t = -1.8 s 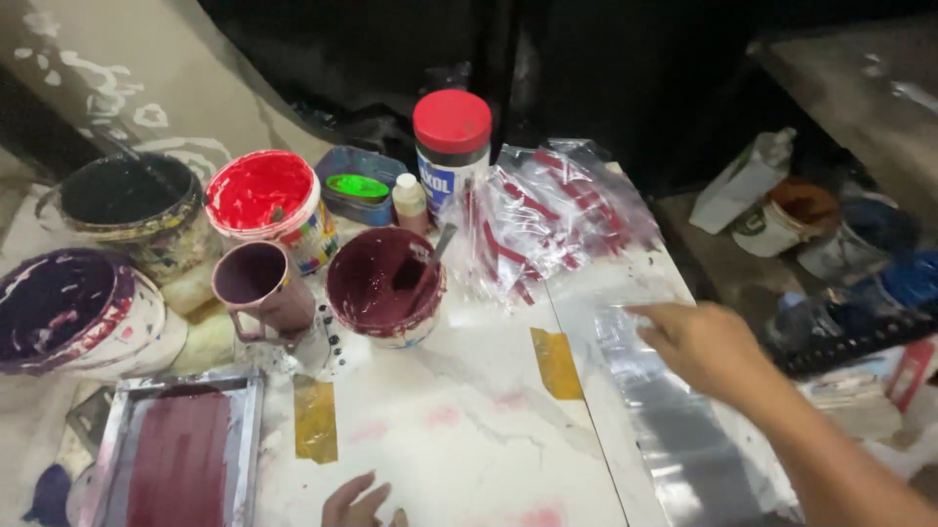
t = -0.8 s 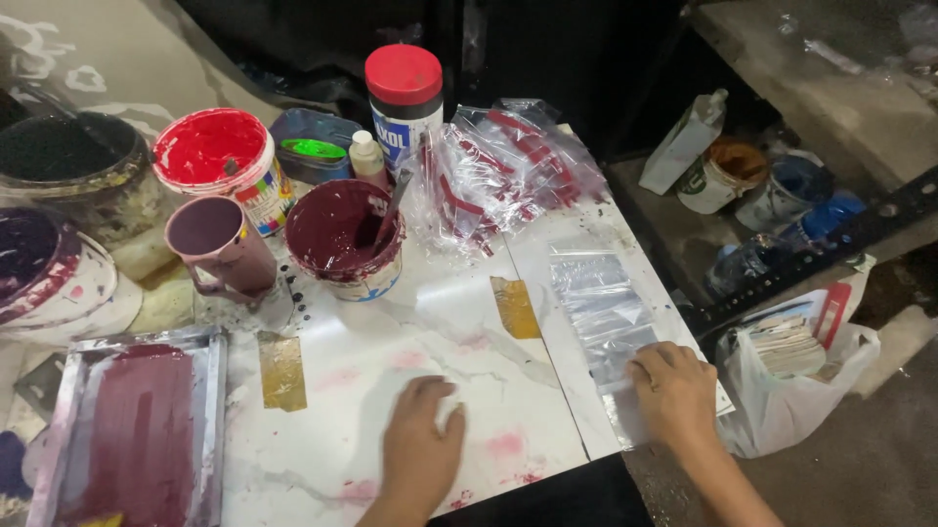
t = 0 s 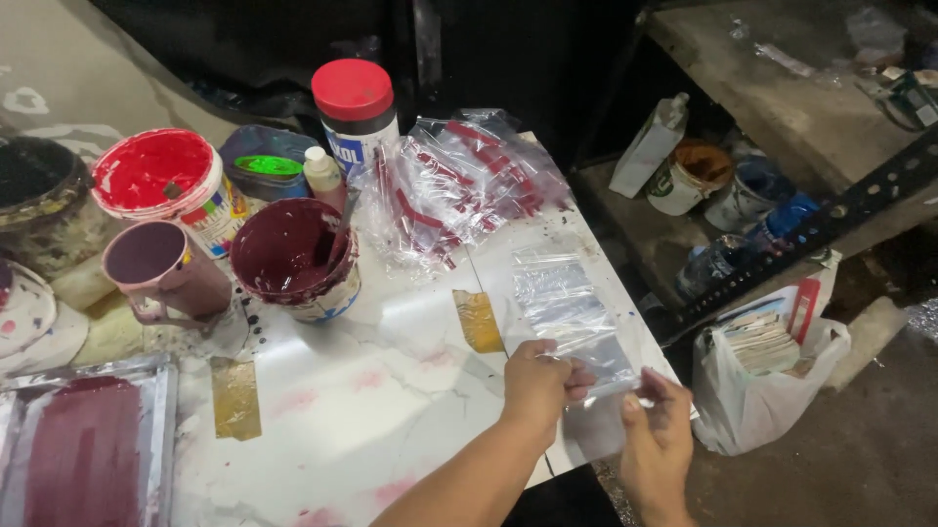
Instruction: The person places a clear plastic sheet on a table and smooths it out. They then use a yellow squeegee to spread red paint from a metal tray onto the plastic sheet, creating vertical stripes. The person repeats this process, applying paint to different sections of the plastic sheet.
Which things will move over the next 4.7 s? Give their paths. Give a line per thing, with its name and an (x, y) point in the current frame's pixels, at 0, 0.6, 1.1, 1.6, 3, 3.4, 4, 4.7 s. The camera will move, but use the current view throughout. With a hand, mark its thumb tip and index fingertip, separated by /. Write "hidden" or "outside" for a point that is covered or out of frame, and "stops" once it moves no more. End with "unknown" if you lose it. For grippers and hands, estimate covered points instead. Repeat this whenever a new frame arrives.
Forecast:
clear plastic sheet: (575, 337) (573, 331) (586, 325) (566, 309) (372, 426) stops
left hand: (566, 369)/(557, 346) (573, 337)/(575, 347) (569, 263)/(556, 262) (511, 225)/(494, 219) (259, 467)/(265, 434) (260, 466)/(264, 436) (257, 465)/(262, 438) (253, 465)/(251, 438)
right hand: (627, 399)/(643, 372) (605, 392)/(608, 351) (621, 408)/(618, 385) (619, 405)/(620, 396) (497, 381)/(494, 367) (497, 382)/(493, 365) (502, 386)/(500, 365) (500, 385)/(501, 365)

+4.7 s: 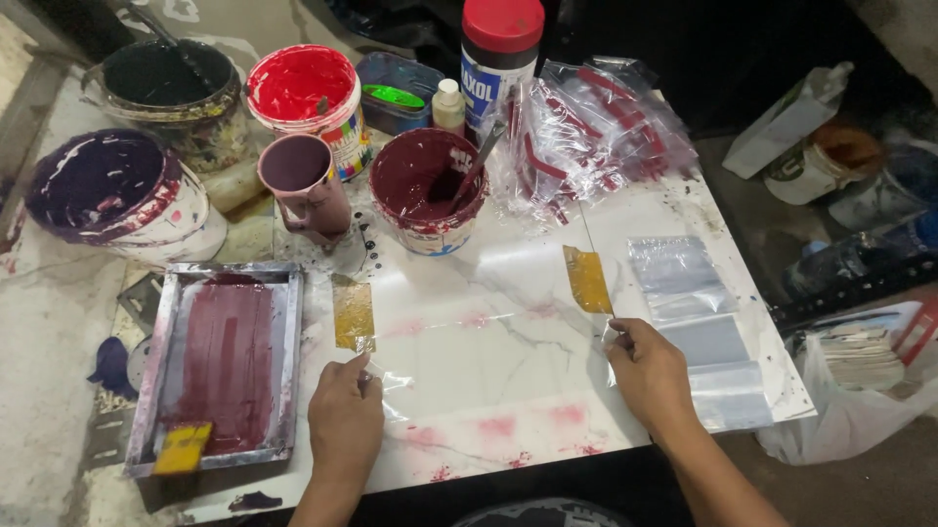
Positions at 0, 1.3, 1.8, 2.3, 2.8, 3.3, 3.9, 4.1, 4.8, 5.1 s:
left hand: (368, 379)/(365, 355) (362, 385)/(361, 359) (358, 385)/(354, 355) (358, 384)/(346, 354) (458, 421)/(434, 381) (457, 426)/(424, 380) (421, 416)/(387, 375) (440, 416)/(401, 366) (434, 412)/(396, 364) (476, 405)/(443, 364)
right hand: (613, 345)/(612, 326) (620, 352)/(616, 326) (621, 353)/(617, 328) (620, 352)/(620, 329) (553, 426)/(554, 387) (585, 415)/(588, 370) (594, 402)/(598, 361) (573, 404)/(577, 355) (565, 386)/(569, 335) (582, 355)/(583, 306)

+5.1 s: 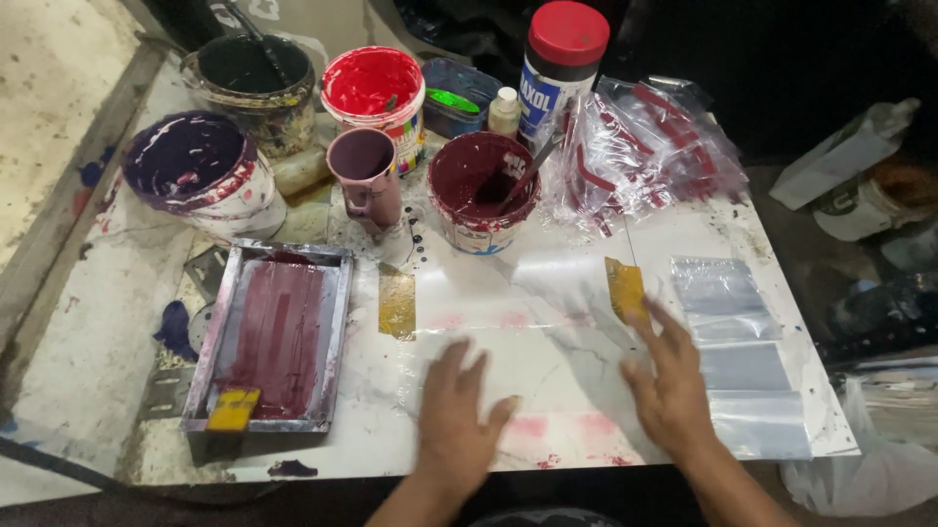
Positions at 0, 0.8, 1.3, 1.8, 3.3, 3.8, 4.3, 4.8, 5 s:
metal screen frame with red paint: (274, 335) (274, 335) (274, 335) (274, 335) (304, 345) (514, 386) (591, 354) stops
yellow squeegee: (233, 410) (233, 410) (233, 410) (233, 410) (276, 432) (489, 469) (574, 428) stops
left hand: (513, 399)/(484, 356) (782, 489)/(759, 475) unknown
right hand: (625, 360)/(630, 312) (688, 120)/(686, 117) (665, 132)/(661, 126) (645, 159)/(626, 158) (369, 370)/(372, 352) (587, 432)/(582, 408) (681, 439)/(671, 414) (683, 457)/(679, 422) (681, 458)/(678, 421)

